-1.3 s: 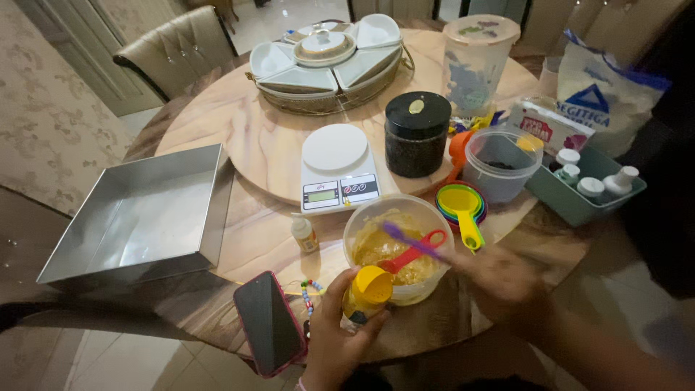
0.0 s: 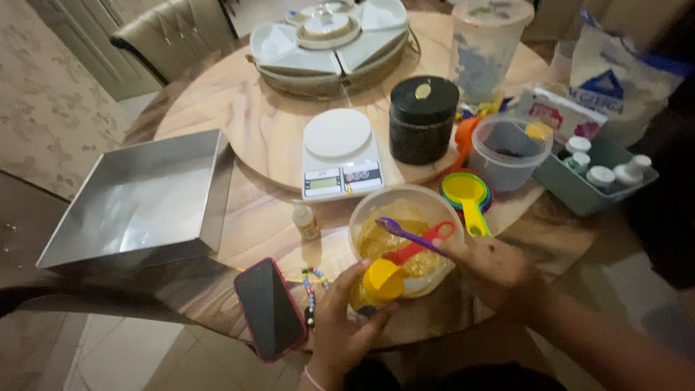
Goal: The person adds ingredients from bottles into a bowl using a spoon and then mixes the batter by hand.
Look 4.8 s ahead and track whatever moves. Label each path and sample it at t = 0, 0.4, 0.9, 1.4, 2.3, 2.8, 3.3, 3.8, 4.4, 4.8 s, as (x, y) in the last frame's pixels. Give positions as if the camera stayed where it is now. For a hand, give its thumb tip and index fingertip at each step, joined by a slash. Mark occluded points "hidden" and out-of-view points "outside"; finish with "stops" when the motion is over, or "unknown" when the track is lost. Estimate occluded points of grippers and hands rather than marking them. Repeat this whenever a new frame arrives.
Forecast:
purple measuring spoon: (410, 236) (416, 237) (445, 219) (481, 196) (499, 185) stops
small bottle with yellow cap: (377, 288) (378, 294) (374, 292) (359, 299) (483, 272) (542, 93) hidden hidden hidden hidden
red plastic spoon: (418, 244) (418, 244) (418, 244) (418, 244) (418, 244) (418, 244) (418, 244) (411, 248) (391, 263) (405, 216)
clear plastic mixing bowl of batter: (405, 240) (405, 240) (405, 240) (405, 240) (405, 240) (405, 240) (405, 240) (405, 240) (411, 251) (417, 255)
left hand: (394, 309)/(368, 266) (394, 310)/(371, 268) (394, 310)/(369, 269) (378, 324)/(348, 283) (397, 286)/(394, 262) (348, 318)/(354, 300) (337, 328)/(346, 316) (419, 304)/(379, 253) (418, 304)/(390, 282) (419, 306)/(385, 291)
right hand: (469, 267)/(444, 249) (473, 263)/(446, 245) (491, 223)/(474, 215) (511, 202)/(506, 185) (496, 299)/(485, 254) (534, 92)/(554, 83) (524, 96)/(535, 96) (421, 249)/(418, 230) (430, 266)/(421, 258) (429, 241)/(428, 234)

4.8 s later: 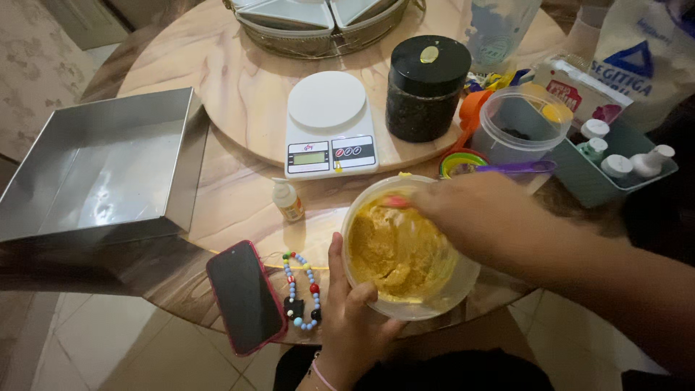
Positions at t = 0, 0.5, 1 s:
red plastic spoon: (400, 202) (401, 222) (379, 259)
clear plastic mixing bowl of batter: (410, 247) (402, 242) (397, 238)
right hand: (426, 232)/(425, 224) (437, 244)/(428, 237) (422, 257)/(420, 253)

